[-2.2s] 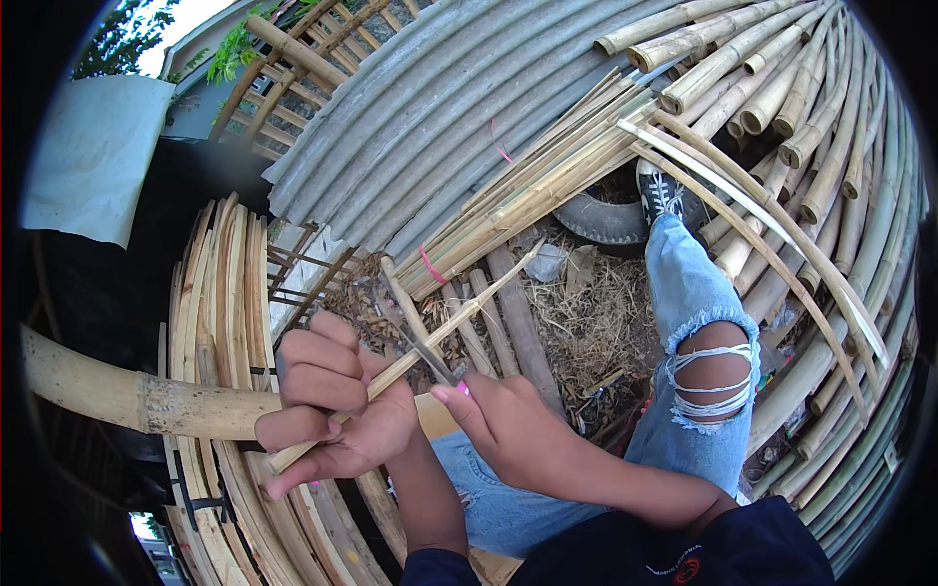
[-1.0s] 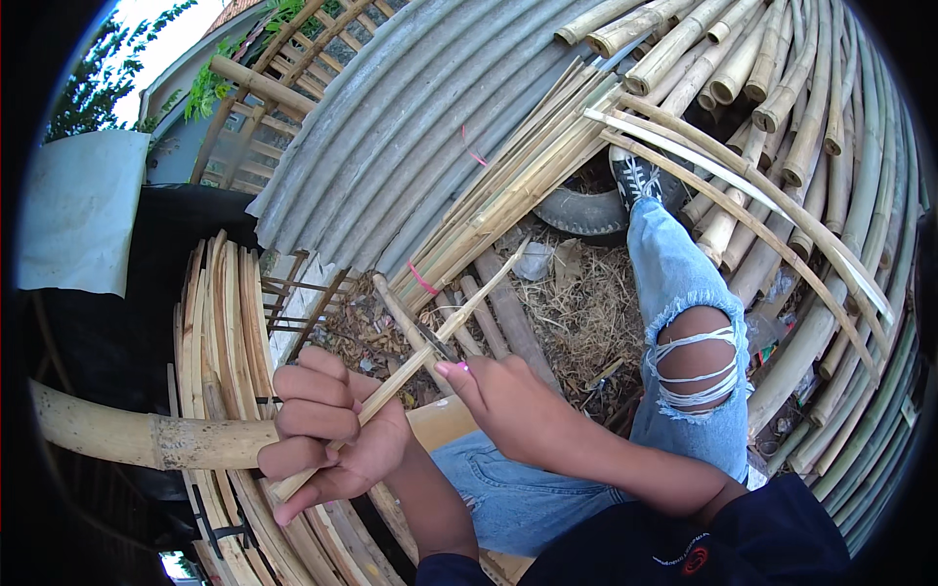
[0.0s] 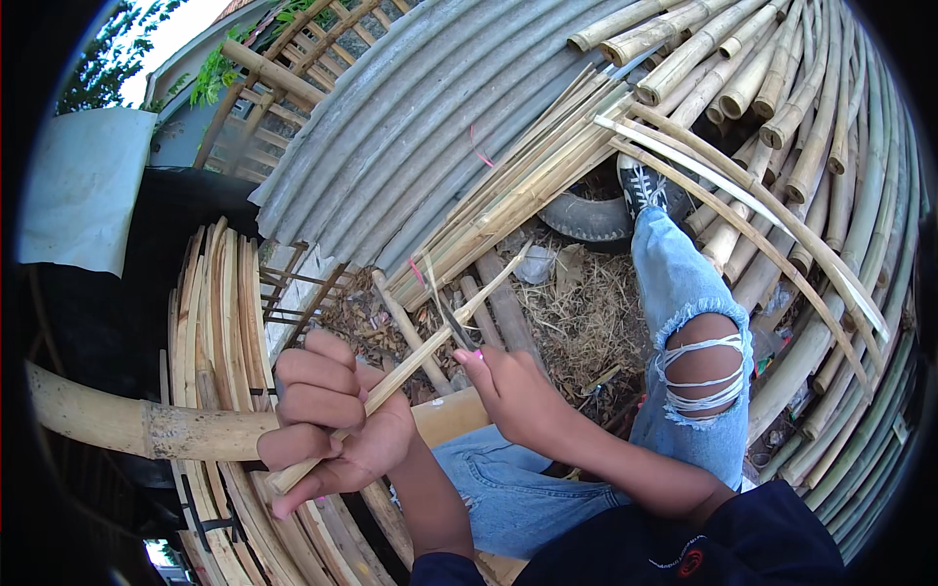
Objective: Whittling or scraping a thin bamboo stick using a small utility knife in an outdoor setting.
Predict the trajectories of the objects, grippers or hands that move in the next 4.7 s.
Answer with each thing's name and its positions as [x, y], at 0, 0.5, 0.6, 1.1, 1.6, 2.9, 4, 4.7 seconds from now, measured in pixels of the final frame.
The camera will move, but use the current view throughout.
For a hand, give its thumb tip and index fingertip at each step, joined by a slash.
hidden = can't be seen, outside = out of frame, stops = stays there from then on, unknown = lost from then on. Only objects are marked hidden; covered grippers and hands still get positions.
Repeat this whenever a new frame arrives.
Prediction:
thin bamboo strip: [413, 360] [411, 342] [402, 345] [413, 359] [414, 338] [418, 355] [420, 336] [392, 337]
small knife with pink handle: [462, 335] [465, 320] [451, 346] [448, 349] [457, 333] [437, 339] [486, 311] [491, 353]
left hand: [280, 518]/[330, 441] [252, 501]/[306, 428] [247, 497]/[300, 429] [275, 521]/[330, 452] [252, 498]/[309, 433] [265, 510]/[320, 442] [269, 501]/[325, 427] [243, 477]/[296, 413]
right hand: [468, 352]/[477, 367] [471, 344]/[482, 363] [459, 364]/[471, 373] [455, 363]/[470, 390] [470, 351]/[475, 360] [455, 385]/[442, 361] [491, 336]/[494, 342] [500, 344]/[511, 370]

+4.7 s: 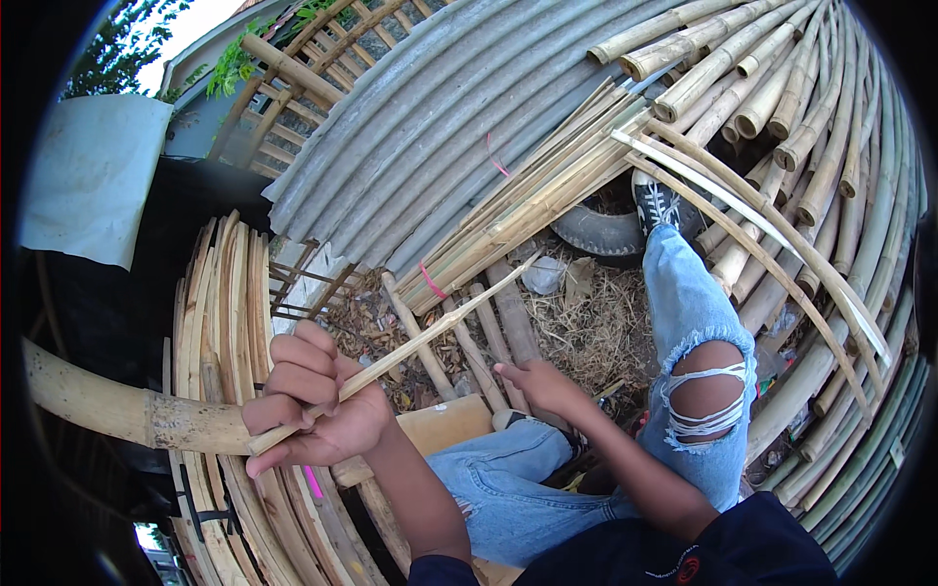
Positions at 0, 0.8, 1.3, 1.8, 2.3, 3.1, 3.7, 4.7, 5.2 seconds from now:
thin bamboo strip: [407, 349] [393, 338] [401, 313] [402, 311] [399, 320] [395, 324] [393, 324] [387, 326] [385, 331]
small knife with pink handle: [498, 363] [461, 331] [403, 355] [499, 313] [507, 283] [513, 282] [474, 285] [455, 315] [493, 312]
left hand: [252, 479]/[308, 418] [231, 458]/[280, 403] [201, 405]/[253, 370] [212, 403]/[256, 365] [225, 414]/[272, 371] [222, 425]/[272, 377] [224, 421]/[271, 374] [217, 410]/[263, 374] [221, 412]/[269, 378]
right hand: [508, 355]/[517, 381] [462, 353]/[472, 371] [416, 360]/[425, 372] [451, 334]/[470, 347] [460, 302]/[478, 312] [487, 301]/[509, 311] [459, 297]/[474, 297] [445, 342]/[454, 351] [484, 322]/[488, 337]

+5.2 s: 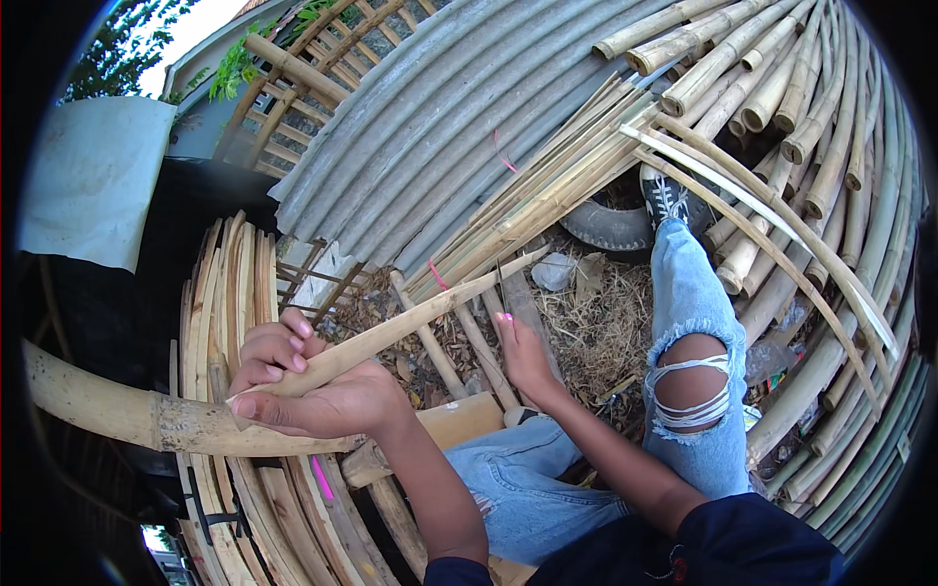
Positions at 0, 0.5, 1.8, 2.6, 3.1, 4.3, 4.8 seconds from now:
thin bamboo strip: [399, 325] [412, 338] [369, 350] [372, 352] [377, 346] [381, 344] [388, 343]
small knife with pink handle: [504, 306] [482, 332] [451, 351] [454, 314] [429, 361] [455, 316] [417, 363]
left hand: [229, 412]/[279, 376] [274, 452]/[316, 383] [220, 451]/[297, 413] [233, 460]/[297, 407] [225, 456]/[285, 409] [226, 454]/[292, 414] [217, 444]/[280, 422]
right hand: [495, 317]/[499, 332] [470, 347]/[475, 358] [460, 362]/[466, 379] [466, 324]/[475, 359] [442, 359]/[456, 384] [466, 328]/[473, 353] [430, 367]/[444, 385]

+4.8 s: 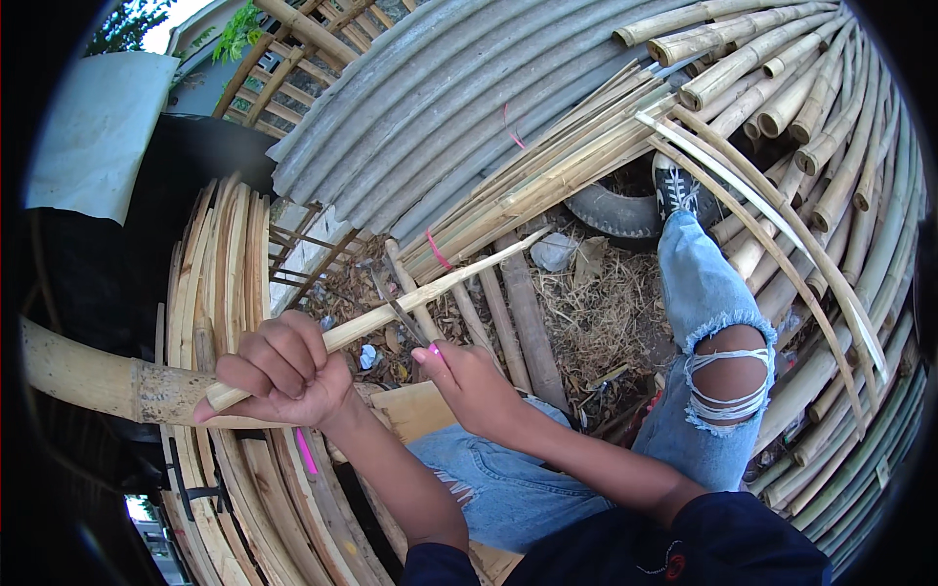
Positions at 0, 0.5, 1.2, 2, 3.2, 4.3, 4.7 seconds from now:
thin bamboo strip: [393, 309] [404, 288] [403, 392] [369, 391] [369, 381] [383, 387] [372, 388]
small knife with pink handle: [418, 334] [585, 258] [612, 215] [484, 336] [528, 310] [541, 310] [468, 372]
left hand: [196, 416]/[267, 393] [182, 396]/[236, 376] [136, 561]/[178, 558] [133, 510]/[178, 510] [124, 495]/[170, 487] [120, 513]/[177, 517] [117, 520]/[167, 499]
right hand: [433, 339]/[443, 358] [585, 262]/[580, 289] [612, 221]/[609, 258] [484, 353]/[486, 363] [529, 319]/[537, 345] [532, 320]/[538, 345] [461, 391]/[480, 392]

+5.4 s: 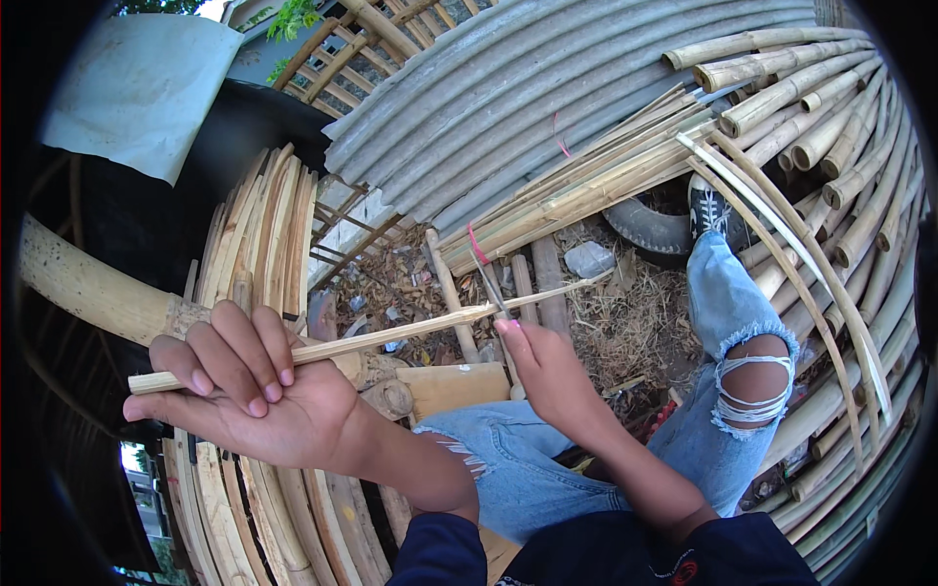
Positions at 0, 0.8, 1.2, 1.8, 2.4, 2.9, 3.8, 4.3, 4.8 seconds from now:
thin bamboo strip: [403, 331] [418, 309] [429, 317] [461, 310] [462, 325] [462, 349] [376, 284] [389, 283] [420, 314]
small knife with pink handle: [498, 305] [501, 306] [577, 301] [522, 306] [496, 346] [551, 228] [562, 216] [525, 267] [580, 290]
left hand: [133, 409]/[205, 377] [144, 382]/[220, 355] [144, 381]/[225, 361] [135, 375]/[204, 384] [170, 381]/[220, 436] [196, 449]/[242, 479] [144, 330]/[228, 319] [146, 322]/[233, 292] [155, 386]/[237, 359]
right hand: [516, 318]/[519, 341] [495, 330]/[508, 352] [569, 306]/[571, 330] [535, 320]/[535, 336] [512, 347]/[518, 371] [533, 272]/[563, 272] [558, 227]/[565, 261] [524, 283]/[535, 315] [575, 294]/[579, 334]

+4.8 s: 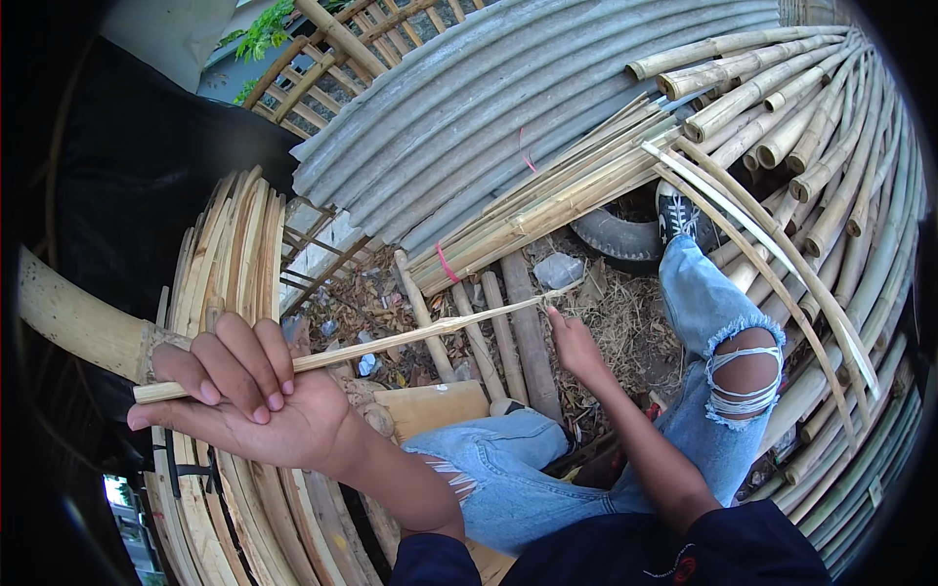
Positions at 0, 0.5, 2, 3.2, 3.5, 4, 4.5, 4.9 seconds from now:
thin bamboo strip: [391, 340] [406, 326] [378, 334] [360, 334] [360, 338] [355, 343] [356, 344] [358, 336]
small knife with pink handle: [548, 303] [551, 305] [582, 334] [514, 312] [513, 298] [507, 305] [510, 315] [491, 341]
left hand: [135, 425]/[213, 394] [136, 403]/[198, 386] [142, 409]/[200, 385] [144, 400]/[196, 371] [146, 401]/[197, 376] [152, 402]/[201, 377] [155, 406]/[203, 382] [153, 395]/[199, 372]
right hand: [544, 308]/[551, 346] [548, 307]/[550, 338] [575, 340]/[564, 364] [526, 313]/[527, 344] [527, 308]/[532, 339] [519, 315]/[527, 339] [521, 324]/[526, 350] [495, 347]/[505, 358]

